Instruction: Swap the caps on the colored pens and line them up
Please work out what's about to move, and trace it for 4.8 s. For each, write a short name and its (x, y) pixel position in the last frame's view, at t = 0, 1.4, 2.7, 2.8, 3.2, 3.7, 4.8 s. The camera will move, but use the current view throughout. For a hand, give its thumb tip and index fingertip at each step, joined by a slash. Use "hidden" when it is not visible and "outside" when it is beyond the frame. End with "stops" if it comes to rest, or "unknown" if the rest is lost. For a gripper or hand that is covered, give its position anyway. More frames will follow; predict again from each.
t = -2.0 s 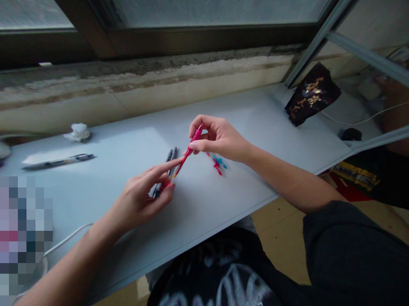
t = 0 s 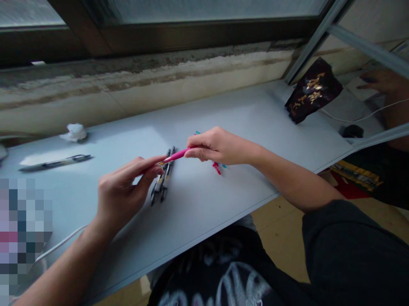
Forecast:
pink pen: (167, 160) (186, 168) (187, 166) (187, 167) (187, 168) (187, 167) (207, 159)
pink pen: (217, 167) (217, 167) (217, 167) (217, 167) (217, 167) (217, 167) (212, 160)
light blue pen: (222, 165) (222, 165) (222, 165) (222, 165) (222, 165) (222, 165) (216, 157)
left hand: (160, 169)/(167, 160) (184, 201)/(189, 200) (187, 200)/(189, 199) (187, 199)/(190, 196) (188, 201)/(190, 201) (188, 200)/(190, 201) (179, 179)/(180, 167)
right hand: (179, 155)/(197, 161) (173, 148)/(192, 159) (175, 145)/(192, 157) (175, 144)/(192, 156) (175, 150)/(190, 160) (175, 149)/(191, 159) (193, 141)/(203, 145)

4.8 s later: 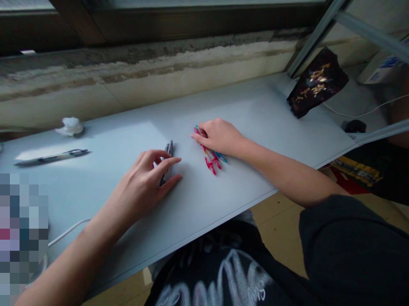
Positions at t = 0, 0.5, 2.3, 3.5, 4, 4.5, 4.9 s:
gray and black pen: (169, 155) (168, 160) (189, 166) (173, 156) (171, 155) (180, 161) (183, 159)
left hand: (178, 174)/(180, 163) (173, 169)/(164, 169) unknown
right hand: (193, 135)/(202, 140) (190, 146)/(196, 139) (187, 181)/(207, 172) (176, 149)/(187, 142) (183, 149)/(185, 135) (190, 152)/(196, 147) (184, 142)/(195, 136)

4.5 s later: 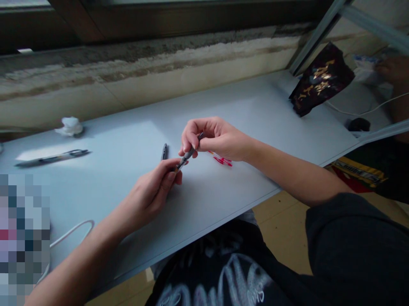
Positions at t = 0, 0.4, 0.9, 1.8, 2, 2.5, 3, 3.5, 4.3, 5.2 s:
gray and black pen: (181, 162) (185, 160) (180, 159) (172, 163) (168, 159) (168, 160) (169, 159) (181, 163) (181, 160) (180, 158)
pink pen: (221, 158) (221, 158) (221, 158) (221, 158) (221, 158) (221, 158) (221, 158) (221, 158) (221, 158) (212, 151)
light blue pen: (219, 151) (219, 151) (219, 151) (219, 151) (219, 151) (219, 151) (219, 151) (219, 151) (219, 151) (206, 139)
left hand: (175, 175)/(182, 168) (177, 178)/(182, 169) (174, 180)/(181, 158) (172, 172)/(175, 159) (166, 168)/(170, 158) (166, 167)/(169, 159) (167, 166)/(170, 158) (181, 189)/(187, 176) (189, 195)/(193, 192) (187, 188)/(188, 187)
right hand: (191, 152)/(197, 147) (185, 142)/(196, 136) (186, 138)/(183, 130) (177, 149)/(196, 147) (179, 151)/(187, 147) (182, 144)/(196, 148) (183, 145)/(200, 150) (177, 129)/(201, 145) (191, 145)/(199, 140) (198, 144)/(197, 135)

